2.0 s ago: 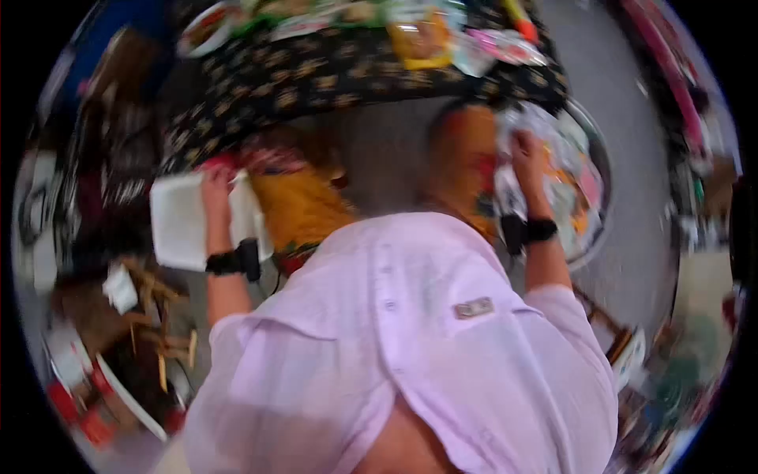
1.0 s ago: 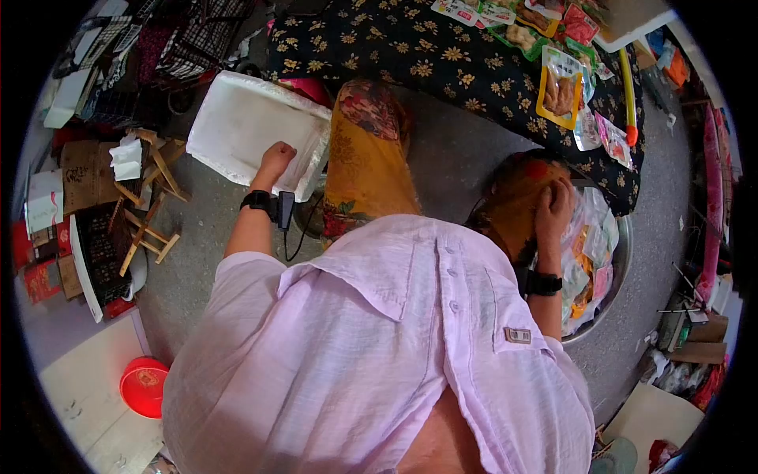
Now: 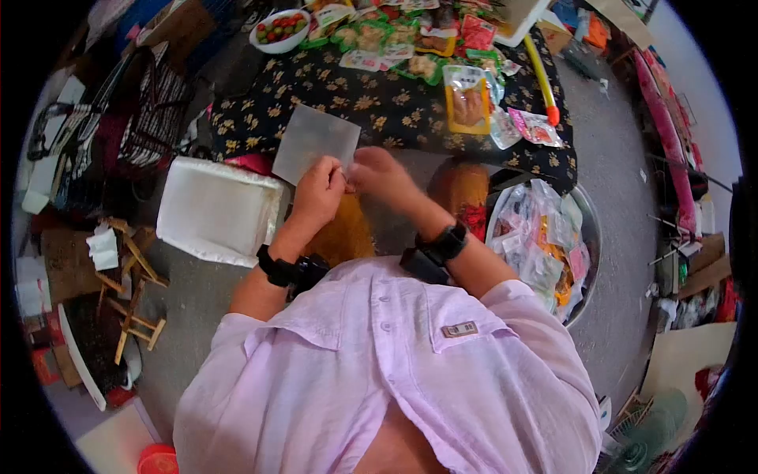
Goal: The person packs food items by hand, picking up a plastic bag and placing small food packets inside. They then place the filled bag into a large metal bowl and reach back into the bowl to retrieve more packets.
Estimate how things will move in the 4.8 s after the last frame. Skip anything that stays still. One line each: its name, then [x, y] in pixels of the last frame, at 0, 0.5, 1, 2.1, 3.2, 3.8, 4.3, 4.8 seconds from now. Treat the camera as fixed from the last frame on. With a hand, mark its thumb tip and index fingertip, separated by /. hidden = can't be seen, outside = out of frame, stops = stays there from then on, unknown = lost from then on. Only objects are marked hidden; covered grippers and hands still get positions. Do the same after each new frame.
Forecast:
clear plastic zip bag: [316, 145] [328, 106] [320, 92] [310, 98] [316, 102] [329, 100] [325, 90] [320, 89]
green snack packet: [417, 66] [417, 66] [417, 66] [382, 85] [395, 104] [361, 95] [340, 85] [339, 85]
left hand: [338, 169]/[336, 168] [344, 123]/[341, 115] [348, 104]/[345, 98] [351, 105]/[347, 102] [358, 103]/[351, 99] [371, 108]/[367, 104] [361, 110]/[357, 105] [363, 109]/[358, 109]
right hand: [355, 164]/[354, 158] [370, 120]/[365, 125] [382, 96]/[384, 95] [391, 76]/[404, 61] [417, 100]/[418, 99] [387, 107]/[392, 111] [389, 82]/[394, 82] [403, 56]/[403, 51]

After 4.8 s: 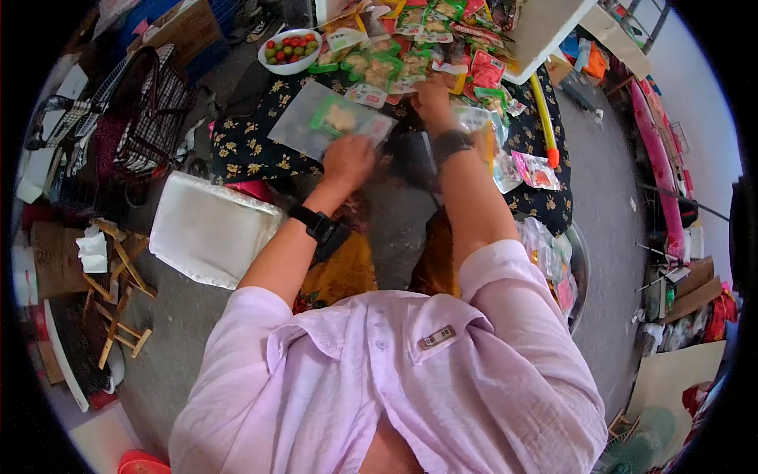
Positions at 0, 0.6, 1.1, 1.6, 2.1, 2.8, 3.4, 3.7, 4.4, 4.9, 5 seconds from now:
clear plastic zip bag: [329, 123] [330, 131] [330, 131] [336, 128] [340, 132] [341, 136] [338, 137] [343, 136] [421, 169] [448, 263] [498, 275]
green snack packet: [411, 70] [387, 139] [419, 171] [433, 160] [404, 165] [342, 151] [341, 152] [338, 149] hidden hidden hidden
left hand: [371, 148]/[366, 146] [387, 136]/[392, 134] [415, 162]/[419, 154] [374, 158]/[364, 148] [378, 146]/[371, 146] [378, 168]/[374, 162] [350, 187]/[355, 175] [341, 170]/[340, 164] [360, 128]/[367, 128] [406, 218]/[410, 217] [420, 224]/[423, 224]
right hand: [412, 89]/[412, 85] [401, 183]/[396, 176] [430, 182]/[423, 171] [449, 166]/[446, 160] [418, 169]/[414, 163] [379, 161]/[379, 159] [407, 148]/[397, 134] [408, 141]/[403, 136] [490, 146]/[484, 136] [482, 257]/[484, 252] [509, 265]/[511, 261]

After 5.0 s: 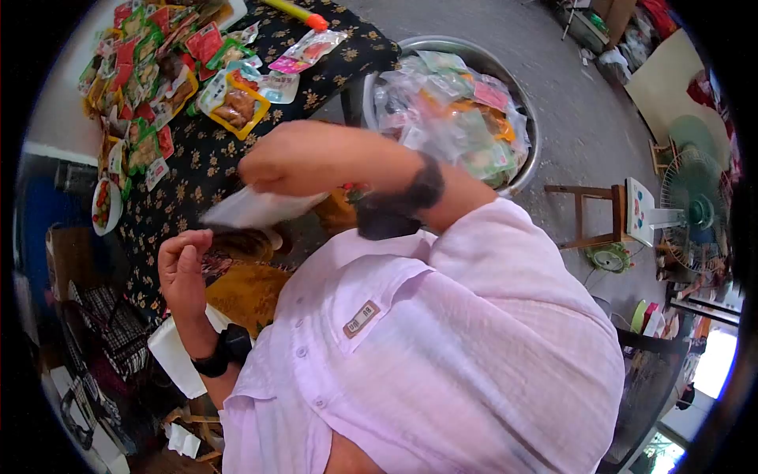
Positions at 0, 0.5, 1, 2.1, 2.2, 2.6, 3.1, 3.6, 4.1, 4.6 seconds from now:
clear plastic zip bag: [263, 207] [437, 133] [495, 141] hidden hidden hidden hidden hidden hidden hidden
clear plastic zip bag: hidden hidden hidden hidden hidden hidden hidden hidden [205, 336] [172, 327]
left hand: [186, 247]/[193, 241] [229, 235]/[231, 235] [227, 239]/[229, 238] [225, 329]/[218, 331] [224, 328]/[220, 331] [218, 328]/[219, 331] [217, 328]/[218, 329] [221, 332]/[223, 331] [214, 336]/[216, 336] [185, 331]/[182, 330]
right hand: [262, 188]/[266, 181] [451, 114]/[453, 112] [531, 135]/[531, 134] [294, 164]/[286, 158] [299, 160]/[291, 155] [297, 160]/[289, 156] [295, 163]/[289, 159] [294, 165]/[287, 158] [293, 164]/[286, 158] [254, 191]/[247, 182]

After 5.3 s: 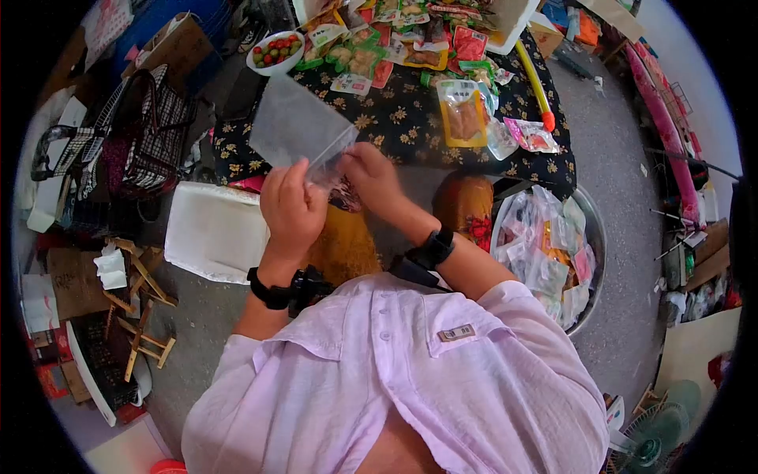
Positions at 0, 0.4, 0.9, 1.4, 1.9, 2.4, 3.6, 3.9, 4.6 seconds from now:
clear plastic zip bag: [301, 130] [314, 117] [325, 116] [325, 117] [321, 115] stops
yellow snack packet: [462, 114] [462, 114] [460, 110] [420, 116] stops
green snack packet: [441, 79] [441, 79] [441, 79] [441, 79] [446, 71] [425, 86] [385, 136] [386, 135] [353, 124]
left hand: [306, 181]/[306, 161] [345, 142]/[342, 132] [358, 135]/[355, 133] [360, 133]/[355, 133] [357, 133]/[352, 133] [357, 131]/[351, 132] [357, 134]/[354, 132] [359, 134]/[356, 133] [356, 127]/[358, 122]
right hand: [344, 162]/[344, 161] [357, 134]/[361, 133] [464, 118]/[474, 109] [442, 113]/[442, 104] [446, 80]/[446, 76] [449, 82]/[447, 77] [376, 115]/[378, 109] [406, 152]/[404, 143] [374, 129]/[377, 118]

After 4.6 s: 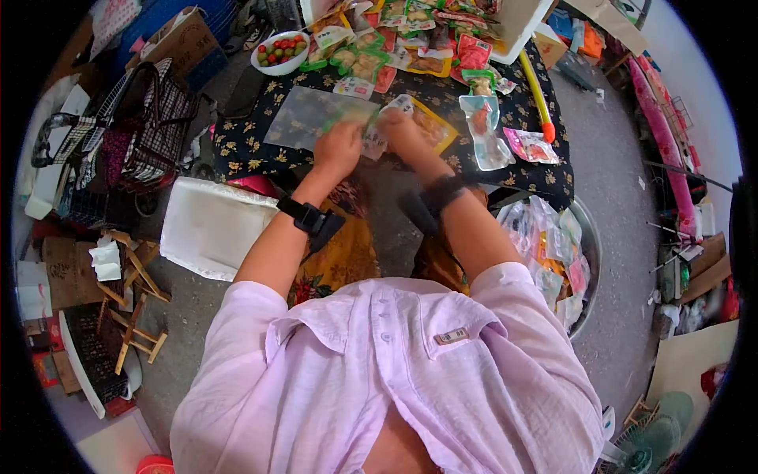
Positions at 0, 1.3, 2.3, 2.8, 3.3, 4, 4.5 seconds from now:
green snack packet: [354, 128] [329, 111] [329, 114] [329, 114] [332, 111] [326, 113] [325, 113]
green snack packet: [361, 72] [362, 69] [358, 147] [397, 151] [401, 138] [354, 128] [321, 133]
left hand: [357, 131]/[359, 126] [354, 144]/[355, 136] [365, 149]/[374, 148] [378, 165]/[376, 156] [350, 139]/[346, 140] [361, 138]/[356, 136] [359, 148]/[353, 149]
right hand: [375, 134]/[378, 122] [373, 87]/[378, 86] [378, 178]/[379, 165] [423, 164]/[415, 153] [424, 146]/[416, 131] [376, 123]/[368, 122] [370, 151]/[367, 143]

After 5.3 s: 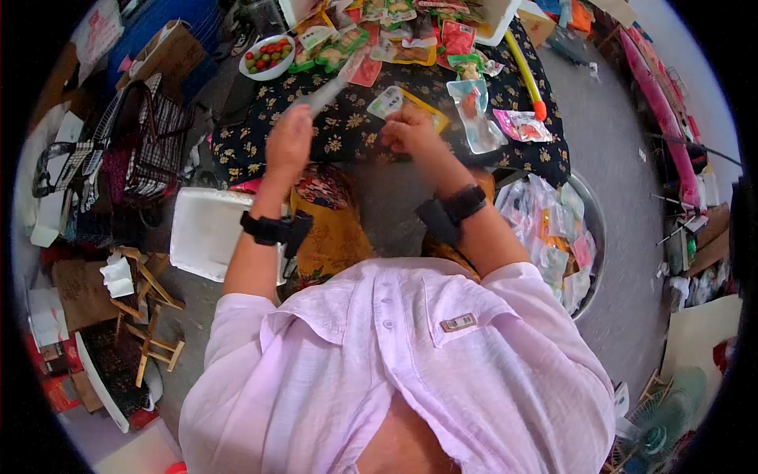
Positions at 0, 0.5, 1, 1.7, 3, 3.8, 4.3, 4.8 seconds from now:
clear plastic zip bag: [317, 98] [374, 186] [508, 203] [577, 248] hidden hidden hidden hidden
clear plastic zip bag: hidden hidden hidden hidden hidden [248, 232] [307, 205] [321, 200]
left hand: [309, 118]/[310, 112] [342, 161]/[357, 157] [363, 180]/[372, 176] [337, 187]/[338, 185] [255, 242]/[242, 238] [244, 229]/[248, 231] [329, 192]/[333, 195] [330, 193]/[329, 191]
right hand: [388, 123]/[385, 123] [398, 180]/[397, 152] [522, 205]/[525, 201] [610, 248]/[610, 248] [478, 197]/[478, 188] [470, 193]/[469, 184] [340, 190]/[339, 187] [353, 188]/[351, 190]

